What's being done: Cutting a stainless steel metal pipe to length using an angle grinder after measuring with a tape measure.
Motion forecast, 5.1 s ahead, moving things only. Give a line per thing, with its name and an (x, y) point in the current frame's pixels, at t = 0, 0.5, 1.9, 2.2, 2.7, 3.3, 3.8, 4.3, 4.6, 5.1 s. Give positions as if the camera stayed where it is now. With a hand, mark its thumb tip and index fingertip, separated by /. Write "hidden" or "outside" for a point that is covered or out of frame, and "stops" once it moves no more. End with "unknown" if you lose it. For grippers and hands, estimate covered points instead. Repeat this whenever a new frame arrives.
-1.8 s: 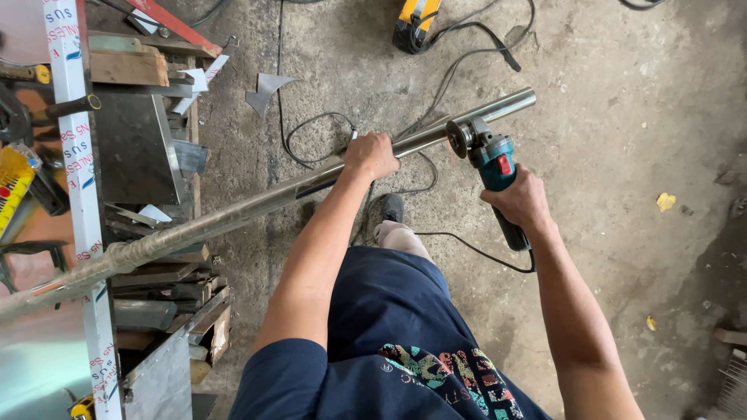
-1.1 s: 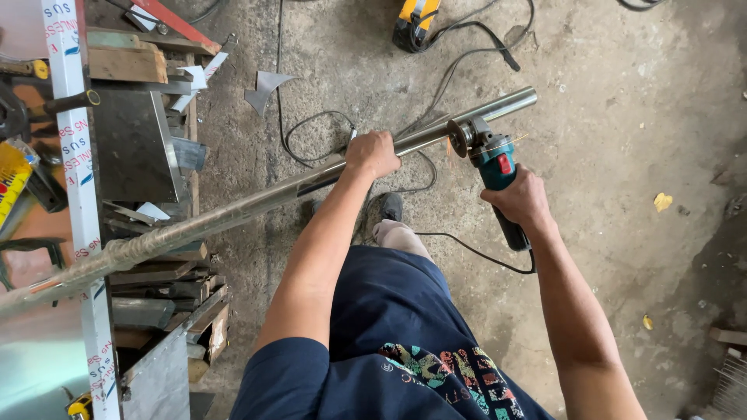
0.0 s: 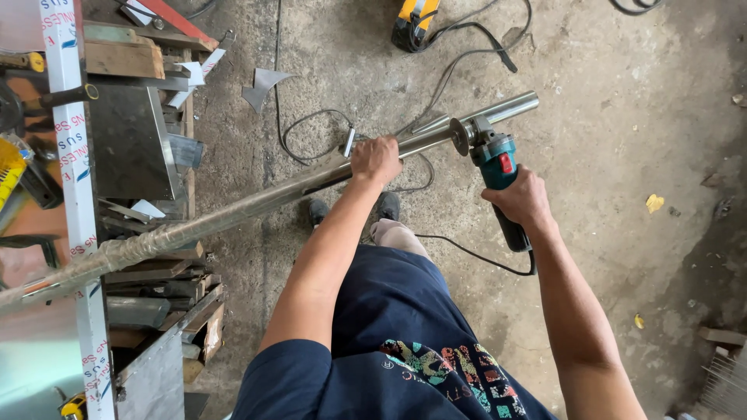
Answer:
left hand: (385, 159)/(385, 160) (387, 155)/(385, 148) (386, 155)/(386, 149) (389, 154)/(387, 145) (389, 158)/(386, 152) (391, 155)/(389, 152) (390, 155)/(390, 155) (391, 157)/(390, 151) stops

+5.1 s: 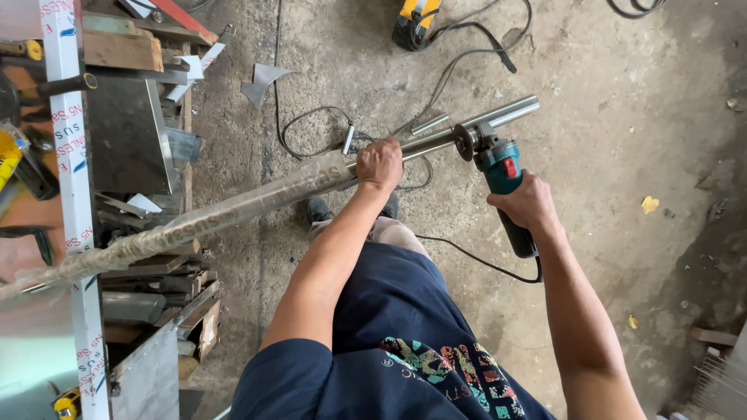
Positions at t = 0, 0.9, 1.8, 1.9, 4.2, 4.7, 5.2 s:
long stainless steel pipe: (275, 194) (226, 217) (88, 411) (88, 411) (166, 411) (286, 399) (286, 399)
teal angle grinder: (503, 171) (519, 200) (69, 352) (34, 381) (26, 405) stops
yellow tape measure: (65, 405) (65, 405) (65, 405) (65, 405) hidden (344, 314) (347, 307)
left hand: (388, 155)/(387, 151) (388, 155)/(387, 153) (243, 274)/(210, 259) (204, 286)/(177, 281) unknown
right hand: (492, 200)/(514, 187) (543, 180)/(512, 193) (247, 269)/(239, 238) (250, 275)/(240, 246) (283, 278)/(286, 262) (347, 265)/(345, 257) (371, 269)/(364, 265)

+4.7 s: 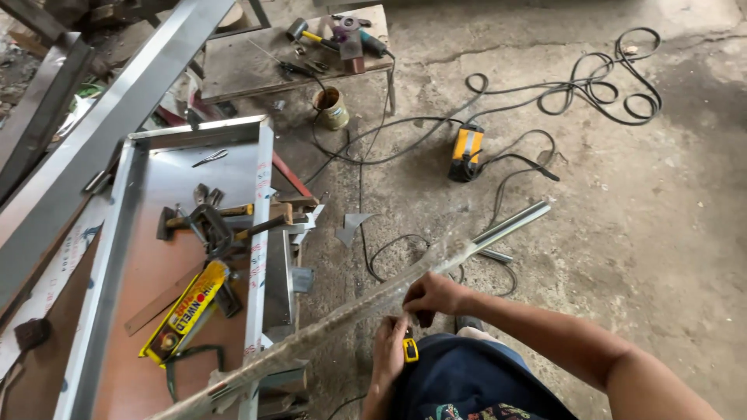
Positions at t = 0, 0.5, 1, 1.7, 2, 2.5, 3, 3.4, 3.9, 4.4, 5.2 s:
long stainless steel pipe: (356, 308) (356, 308) (356, 308) (298, 322) (291, 339) (321, 317) (348, 299) (325, 297) (322, 293) (317, 296) (310, 302)
yellow tape measure: (410, 350) (407, 329) (396, 312) (317, 323) (287, 385) (371, 294) (394, 270) (388, 270) stops
left hand: (402, 318)/(405, 325) (421, 327)/(413, 320) (409, 311)/(398, 305) (328, 313)/(325, 314) (298, 370)/(294, 371) (381, 287)/(376, 289) (403, 267)/(399, 270) (397, 267)/(389, 269) (394, 268)/(384, 269) stops
right hand: (406, 309)/(405, 307) (426, 307)/(421, 310) (437, 295)/(439, 296) (406, 267)/(414, 281) (334, 317)/(342, 327) (412, 341)/(410, 334) (493, 301)/(488, 298) (465, 261)/(464, 258) (444, 242)/(448, 240) stops

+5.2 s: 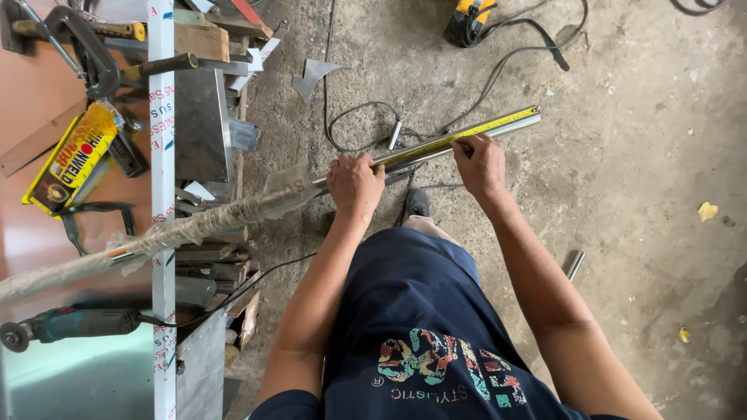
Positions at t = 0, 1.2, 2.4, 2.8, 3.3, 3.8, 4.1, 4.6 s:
long stainless steel pipe: (274, 203) (222, 237) (222, 237) (386, 218) (406, 220) (406, 220) (391, 227) (318, 228)
teal angle grinder: (72, 324) (72, 324) (133, 303) (346, 211) (685, 198) (723, 212) (672, 231) (607, 219)
yellow tape measure: (371, 169) (302, 256) (183, 398) stops
left hand: (382, 168)/(368, 167) (332, 234)/(321, 221) (171, 275)/(178, 279) (364, 248)/(333, 233) (587, 261)/(570, 226) (613, 275)/(589, 229) (505, 219)/(496, 190) (426, 189)/(419, 181)
right hand: (455, 144)/(459, 140) (353, 202)/(355, 200) (418, 229)/(417, 221) (436, 229)/(420, 212) (649, 181)/(585, 174) (660, 215)/(621, 206) (610, 235)/(627, 216) (565, 240)/(582, 221)

